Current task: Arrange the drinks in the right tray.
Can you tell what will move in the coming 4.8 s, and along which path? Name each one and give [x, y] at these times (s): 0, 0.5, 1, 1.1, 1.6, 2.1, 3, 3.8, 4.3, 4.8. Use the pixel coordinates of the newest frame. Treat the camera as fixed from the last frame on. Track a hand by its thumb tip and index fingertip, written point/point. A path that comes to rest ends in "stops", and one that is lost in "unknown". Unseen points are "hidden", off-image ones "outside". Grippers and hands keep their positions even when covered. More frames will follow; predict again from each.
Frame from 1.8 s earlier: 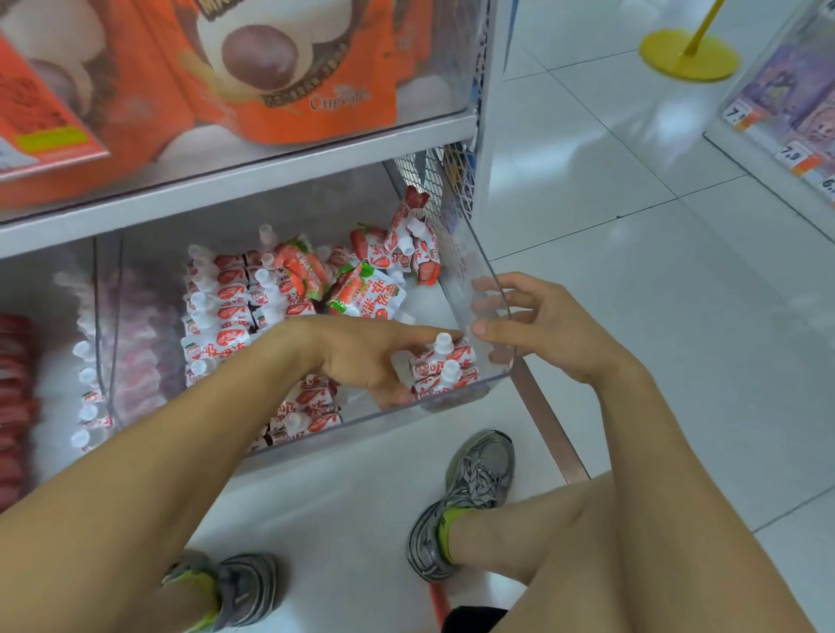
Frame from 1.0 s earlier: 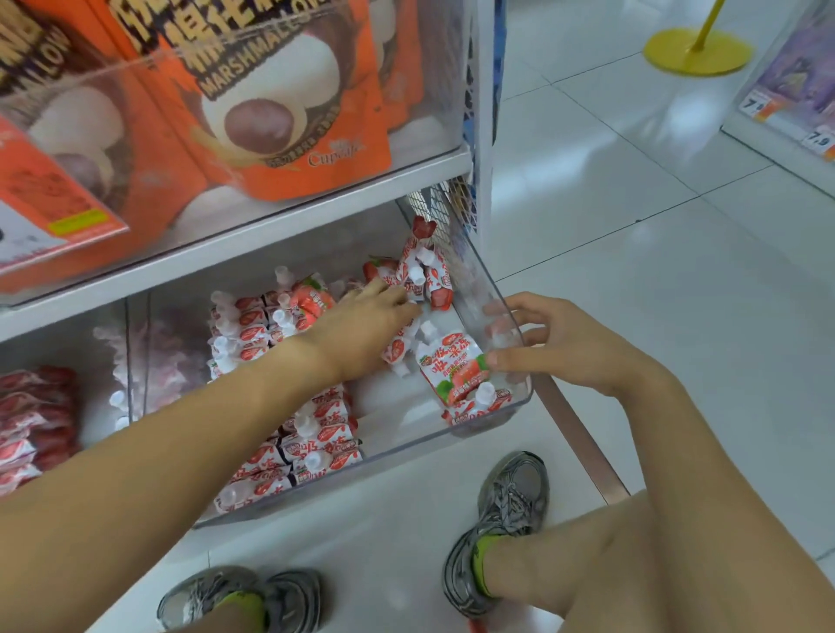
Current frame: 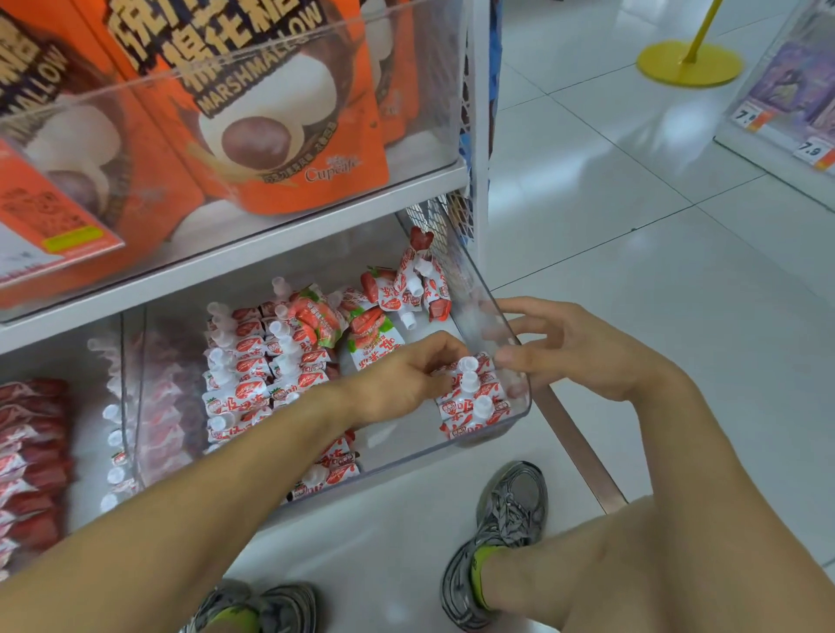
red and white drink pouch: [434, 291] [434, 291] [430, 318] [442, 326] [454, 349] stops
red and white drink pouch: [416, 260] [416, 260] [420, 247] [430, 257] [429, 294] [427, 298] [442, 328] stops
red and white drink pouch: [384, 288] [384, 288] [384, 288] [384, 288] [384, 288] [384, 288] [384, 288] [427, 274] [436, 306] [436, 306]
red and white drink pouch: hidden hidden hidden hidden hidden hidden hidden hidden [366, 305] [378, 290]
left hand: [454, 383]/[467, 367] [418, 289]/[426, 255] [388, 313]/[404, 309] [403, 314]/[410, 313] [459, 332]/[429, 343] [414, 293]/[414, 268] [447, 321]/[446, 331] [427, 292]/[417, 290] [372, 322]/[397, 267] [378, 309]/[387, 288]
right hand: [499, 363]/[479, 309] [499, 357]/[481, 307] [495, 353]/[480, 307] [494, 353]/[479, 308] [488, 350]/[478, 306] [490, 352]/[479, 305] [486, 350]/[477, 303] [491, 355]/[478, 303] [475, 343]/[474, 299] [474, 340]/[478, 302]

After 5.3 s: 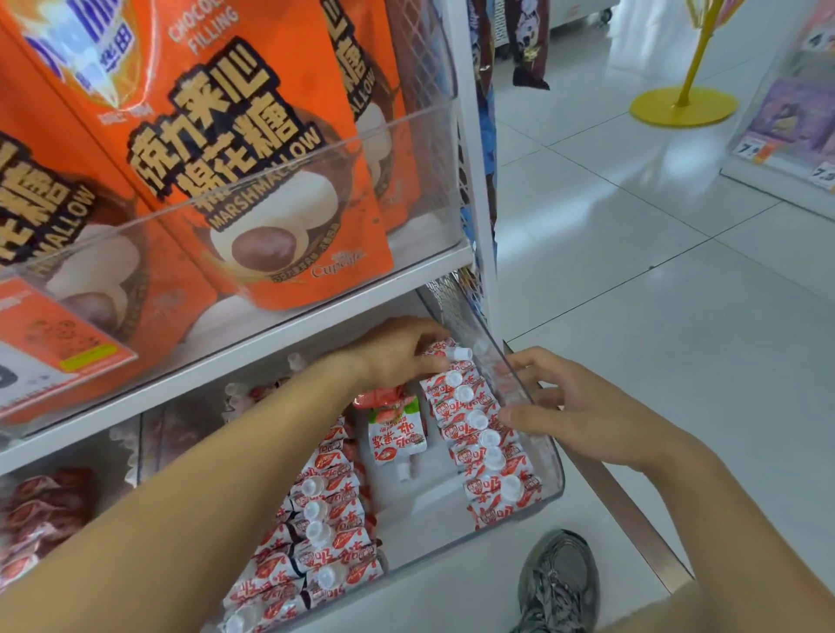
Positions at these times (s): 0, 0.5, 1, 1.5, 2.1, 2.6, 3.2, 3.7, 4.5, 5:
red and white drink pouch: [378, 397] [378, 397] [378, 397] [378, 397] [392, 387] [426, 346] [435, 347] stops
left hand: [449, 364]/[449, 334] [430, 353]/[448, 346] [463, 346]/[460, 363] [452, 348]/[461, 360] [388, 409]/[392, 375] [423, 365]/[428, 339] [442, 335]/[450, 330] [445, 327]/[436, 339] [439, 337]/[443, 323] [411, 460]/[402, 400]

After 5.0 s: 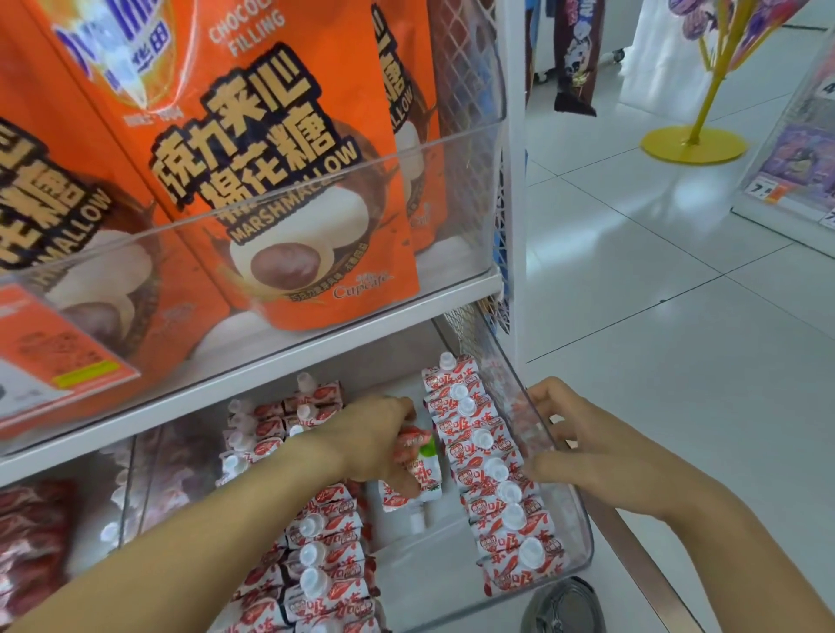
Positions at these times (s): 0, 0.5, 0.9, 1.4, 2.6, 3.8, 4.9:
red and white drink pouch: [411, 472] [382, 386] [409, 339] [443, 332] [446, 354] [448, 360] [444, 379]
left hand: [418, 494]/[411, 427] [387, 382]/[377, 370] [431, 346]/[404, 328] [423, 342]/[422, 325] [440, 344]/[436, 358] [459, 359]/[444, 356] [512, 481]/[479, 463]
right hand: [522, 470]/[509, 407] [517, 471]/[509, 409] [516, 470]/[508, 408] [520, 472]/[507, 406] [534, 476]/[507, 422] [517, 467]/[509, 418] [541, 490]/[516, 430]

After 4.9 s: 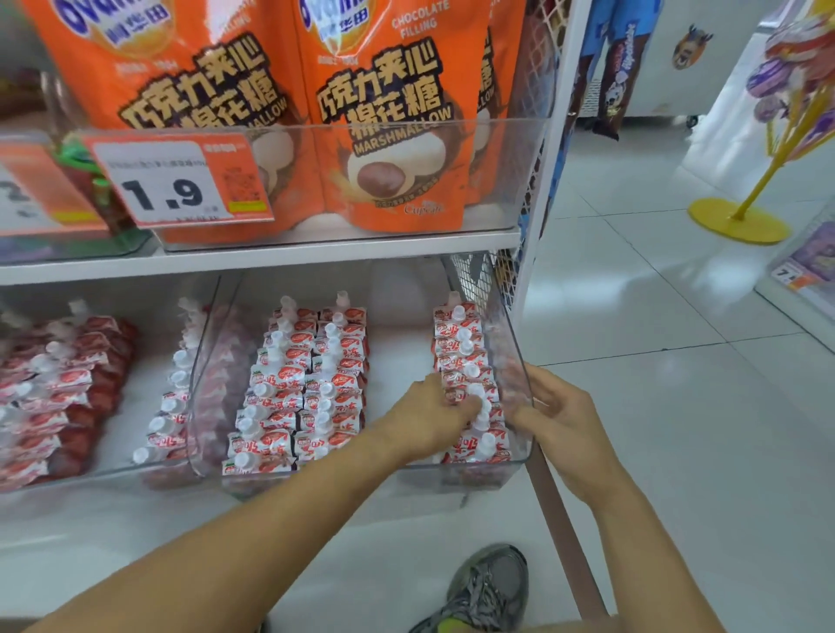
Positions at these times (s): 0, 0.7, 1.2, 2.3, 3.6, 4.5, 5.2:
row of red and white drink pouches: [335, 385] [335, 385] [342, 385] [363, 389] [371, 384] [386, 395] [384, 392]
left hand: [486, 395]/[463, 387] [356, 463]/[325, 427] [360, 443]/[335, 392] [373, 396]/[360, 380] [376, 312]/[342, 318] [376, 297]/[374, 310] [382, 312]/[374, 338]
right hand: [506, 410]/[499, 363] [380, 435]/[385, 391] [356, 457]/[384, 382] [379, 410]/[383, 384] [381, 322]/[397, 309] [396, 303]/[392, 309] [385, 328]/[386, 326]

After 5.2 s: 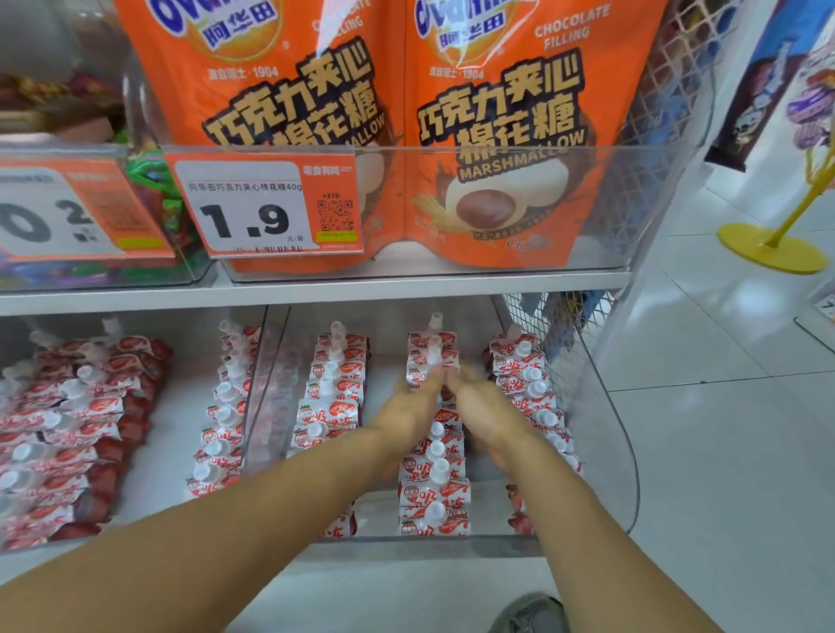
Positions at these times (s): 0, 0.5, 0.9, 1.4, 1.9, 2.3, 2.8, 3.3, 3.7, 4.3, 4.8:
row of red and white drink pouches: [327, 418] [327, 418] [327, 418] [327, 418] [322, 431] [328, 429] [327, 431] [299, 438] [309, 433] [324, 432] [325, 420]
left hand: [448, 348]/[425, 371] [452, 404]/[437, 410] [443, 437]/[457, 467] [454, 446]/[431, 463] [266, 494]/[254, 397] [265, 505]/[252, 404] [266, 517]/[267, 415] [269, 498]/[254, 400] [275, 491]/[258, 405] [268, 386]/[286, 343] [278, 385]/[289, 344]
right hand: [444, 364]/[439, 359] [442, 438]/[428, 427] [436, 463]/[458, 423] [438, 466]/[436, 460] [306, 415]/[367, 373] [317, 335]/[361, 339] [290, 373]/[303, 339] [289, 455]/[294, 455] [343, 436]/[339, 417] [337, 343]/[362, 345] [364, 354]/[360, 333]

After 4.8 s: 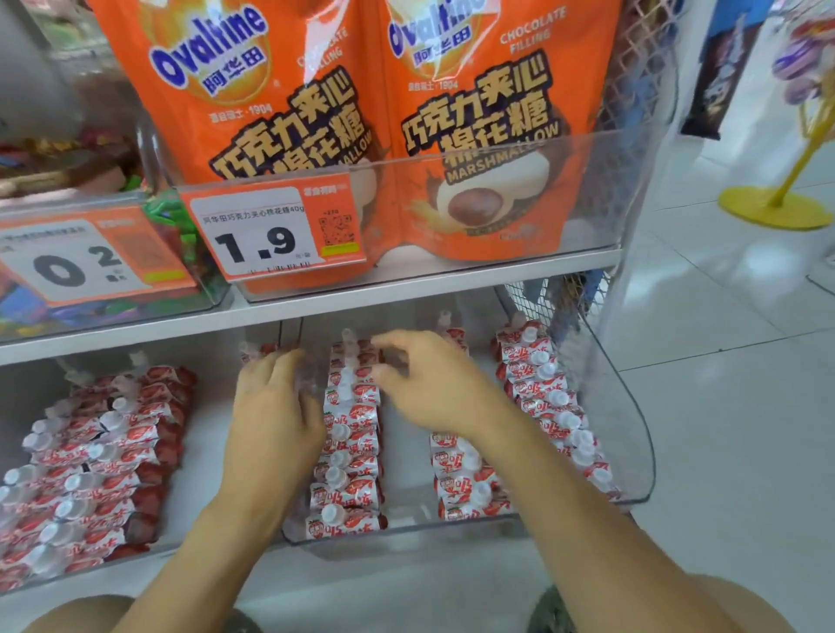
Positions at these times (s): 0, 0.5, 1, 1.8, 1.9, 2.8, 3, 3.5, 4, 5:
clear plastic tray: [459, 415] [459, 415] [459, 415] [459, 415] [459, 415] [459, 415] [459, 415] [459, 415] [459, 415] [444, 401]
row of red and white drink pouches: [461, 437] [461, 437] [461, 437] [461, 437] [458, 421] [458, 423] [457, 422] [454, 415] [452, 416] [447, 399]
left hand: [298, 395]/[304, 356] [580, 415]/[561, 418] [551, 344]/[507, 346] [456, 350]/[438, 318] [443, 358]/[425, 347] [427, 351]/[411, 343] [428, 362]/[405, 355] [445, 400]/[416, 387] [463, 419]/[460, 435] [432, 508]/[428, 504]
right hand: [376, 356]/[370, 338] [624, 397]/[581, 391] [630, 401]/[583, 412] [628, 376]/[621, 365] [539, 371]/[529, 362] [427, 337]/[448, 330] [453, 347]/[462, 353] [456, 388]/[466, 390] [453, 393]/[460, 412] [517, 487]/[513, 484]

